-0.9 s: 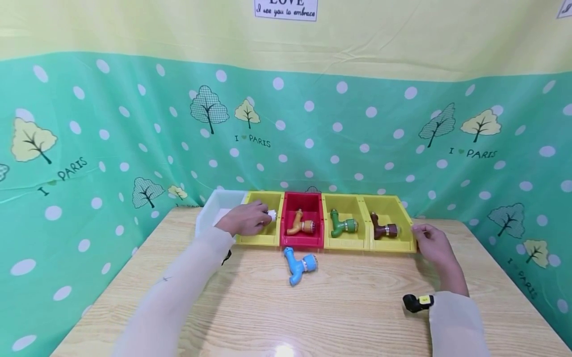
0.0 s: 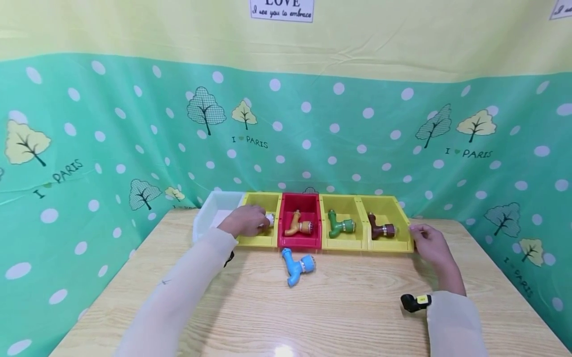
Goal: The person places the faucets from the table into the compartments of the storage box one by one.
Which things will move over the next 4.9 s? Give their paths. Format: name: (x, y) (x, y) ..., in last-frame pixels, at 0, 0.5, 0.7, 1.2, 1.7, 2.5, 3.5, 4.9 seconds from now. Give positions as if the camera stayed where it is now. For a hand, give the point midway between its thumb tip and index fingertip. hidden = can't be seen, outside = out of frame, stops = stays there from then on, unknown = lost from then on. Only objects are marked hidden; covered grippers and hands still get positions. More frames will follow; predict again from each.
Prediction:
blue plastic faucet: (297, 267) (297, 267) (297, 267) (297, 267) (297, 267) (300, 266) (301, 268) (239, 207)
left hand: (261, 232) (260, 227) (261, 230) (276, 252) (295, 279) (298, 284) (295, 285) (233, 222)

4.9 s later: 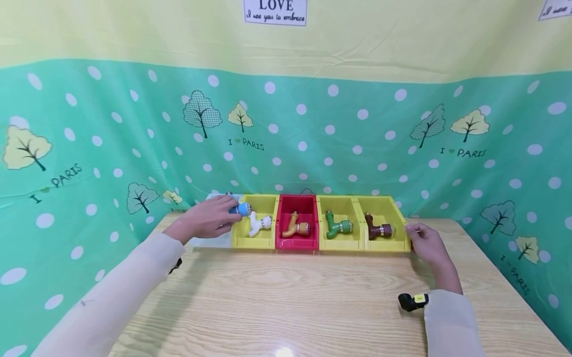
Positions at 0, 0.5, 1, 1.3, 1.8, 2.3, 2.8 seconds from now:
blue plastic faucet: (236, 209) (217, 207) (219, 213) (223, 216) (225, 217) stops
left hand: (230, 224) (212, 222) (213, 227) (216, 228) (218, 231) stops

